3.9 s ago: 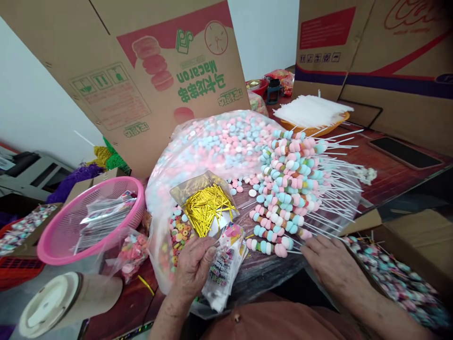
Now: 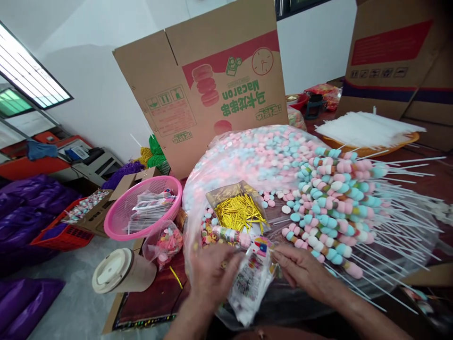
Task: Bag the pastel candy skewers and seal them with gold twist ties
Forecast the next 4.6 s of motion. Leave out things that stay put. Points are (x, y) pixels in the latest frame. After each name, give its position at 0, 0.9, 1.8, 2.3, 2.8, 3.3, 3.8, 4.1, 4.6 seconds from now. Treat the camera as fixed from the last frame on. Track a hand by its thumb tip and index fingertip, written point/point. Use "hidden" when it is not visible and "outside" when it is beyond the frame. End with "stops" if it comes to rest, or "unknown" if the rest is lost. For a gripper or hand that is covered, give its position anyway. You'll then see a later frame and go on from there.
pastel candy skewer: (231, 236) (221, 290) (215, 273) (217, 287) (213, 296) (223, 288) (232, 280) (229, 282) (240, 281)
printed clear candy bag: (229, 236) (221, 290) (215, 273) (217, 287) (213, 296) (222, 289) (231, 282) (229, 284) (240, 281)
left hand: (252, 258)/(247, 249) (246, 268)/(245, 286) (224, 265)/(230, 269) (226, 256)/(228, 261) (235, 275)/(238, 281) (234, 267)/(239, 265) (236, 257)/(235, 253) (235, 255)/(234, 252) (243, 258)/(245, 265)
right hand: (270, 253)/(279, 272) (248, 248)/(245, 253) (248, 245)/(247, 253) (239, 243)/(231, 245) (239, 272)/(234, 270) (245, 246)/(250, 255) (233, 250)/(235, 234) (248, 254)/(256, 263) (241, 254)/(238, 226)

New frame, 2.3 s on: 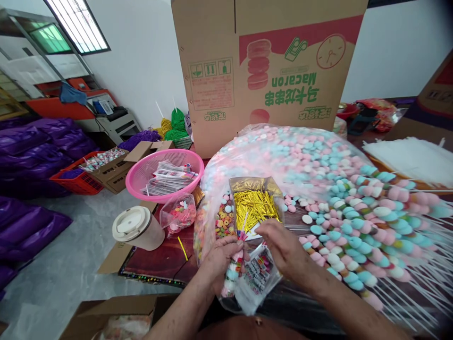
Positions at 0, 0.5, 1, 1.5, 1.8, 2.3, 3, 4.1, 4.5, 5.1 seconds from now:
pastel candy skewer: (233, 269) (229, 276) (239, 271) (250, 267) (247, 268) (257, 270) (258, 284) (274, 211) (335, 249) hidden
printed clear candy bag: (233, 269) (229, 276) (239, 272) (249, 269) (247, 270) (257, 270) (257, 287) (275, 209) (335, 246) hidden
left hand: (247, 243)/(247, 248) (256, 264)/(256, 270) (249, 256)/(254, 255) (260, 248)/(256, 243) (258, 245)/(254, 242) (264, 250)/(264, 257) (267, 262)/(264, 259) unknown
right hand: (265, 235)/(253, 234) (259, 262)/(251, 258) (266, 239)/(269, 250) (258, 239)/(256, 225) (271, 248)/(276, 259) (263, 245)/(261, 218) (267, 260)/(272, 276) (267, 242)/(275, 257) (332, 276)/(324, 266) (405, 320)/(389, 304)

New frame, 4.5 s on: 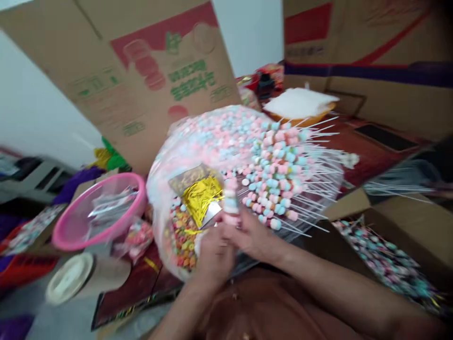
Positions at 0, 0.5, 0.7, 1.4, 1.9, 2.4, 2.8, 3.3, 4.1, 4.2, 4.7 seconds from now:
pastel candy skewer: (269, 220) (269, 220) (269, 220) (269, 220) (269, 220) (269, 220) (269, 220) (263, 221) (248, 217) (248, 218) (250, 205)
printed clear candy bag: hidden (221, 243) (218, 245) (217, 240) (214, 241) (216, 235) (221, 232) (212, 228) (207, 227) (206, 228) (206, 222)
left hand: (231, 234)/(232, 231) (221, 234)/(215, 234) (205, 234)/(209, 236) (213, 226)/(211, 229) (213, 229)/(212, 242) (217, 241)/(214, 249) (221, 241)/(219, 251) (201, 236)/(209, 231) (199, 234)/(205, 230) (201, 233)/(207, 230) (196, 228)/(204, 228)
right hand: (223, 227)/(225, 221) (283, 224)/(278, 219) (226, 219)/(223, 205) (227, 210)/(228, 205) (223, 217)/(221, 204) (219, 238)/(219, 241) (243, 221)/(254, 239) (281, 226)/(280, 227) (279, 215)/(266, 213) (278, 216)/(265, 216) (273, 212)/(264, 209)

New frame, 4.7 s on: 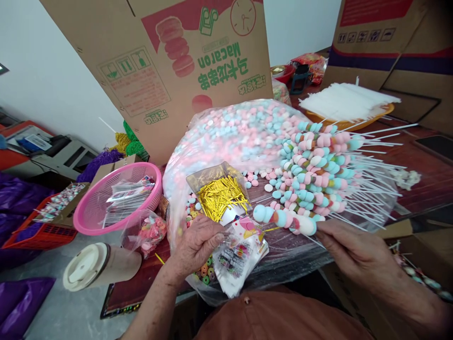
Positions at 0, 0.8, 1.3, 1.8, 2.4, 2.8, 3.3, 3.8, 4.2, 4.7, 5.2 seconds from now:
pastel candy skewer: (285, 219) (279, 241) (266, 236) (229, 228) (211, 215) (202, 227) (213, 223) (225, 225) (226, 223) (229, 217) (220, 222)
printed clear candy bag: (234, 231) (235, 233) (243, 229) (228, 225) (217, 217) (209, 228) (219, 224) (228, 225) (226, 223) (222, 214) (218, 220)
left hand: (222, 237)/(230, 238) (223, 237)/(227, 240) (233, 230)/(232, 232) (225, 204)/(227, 204) (217, 219)/(224, 212) (191, 195)/(194, 204) (199, 192)/(203, 200) (193, 198)/(200, 196) (210, 194)/(214, 202) (231, 207)/(242, 216) (213, 239)/(204, 214)
right hand: (321, 236)/(309, 231) (321, 249)/(306, 248) (300, 249)/(294, 257) (248, 247)/(254, 264) (241, 244)/(244, 259) (246, 254)/(247, 266) (248, 250)/(251, 263) (258, 243)/(261, 257) (260, 246)/(260, 254) (242, 240)/(242, 242) (257, 237)/(266, 249)

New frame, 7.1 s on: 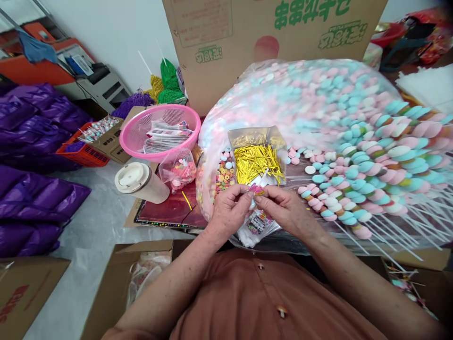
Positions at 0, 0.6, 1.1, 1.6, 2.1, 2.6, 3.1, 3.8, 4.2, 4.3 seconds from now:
pastel candy skewer: (251, 201) (247, 211) (230, 235) (221, 205) (230, 198) (235, 198) (231, 211) (227, 227) (253, 169) (232, 195)
printed clear candy bag: (253, 198) (247, 211) (230, 235) (221, 205) (230, 198) (235, 198) (231, 211) (227, 227) (253, 169) (232, 195)
gold twist tie: hidden hidden hidden (257, 161) (251, 170) (243, 182) (227, 187) (236, 204) hidden hidden
left hand: (254, 196)/(255, 198) (257, 207)/(258, 215) (260, 228)/(257, 231) (227, 197)/(230, 200) (236, 184)/(238, 188) (241, 177)/(242, 181) (238, 191)/(237, 198) (235, 205)/(241, 185) (226, 178)/(228, 176) (206, 170)/(230, 173)
right hand: (254, 198)/(259, 207) (253, 193)/(256, 205) (263, 218)/(260, 219) (256, 167)/(257, 175) unknown

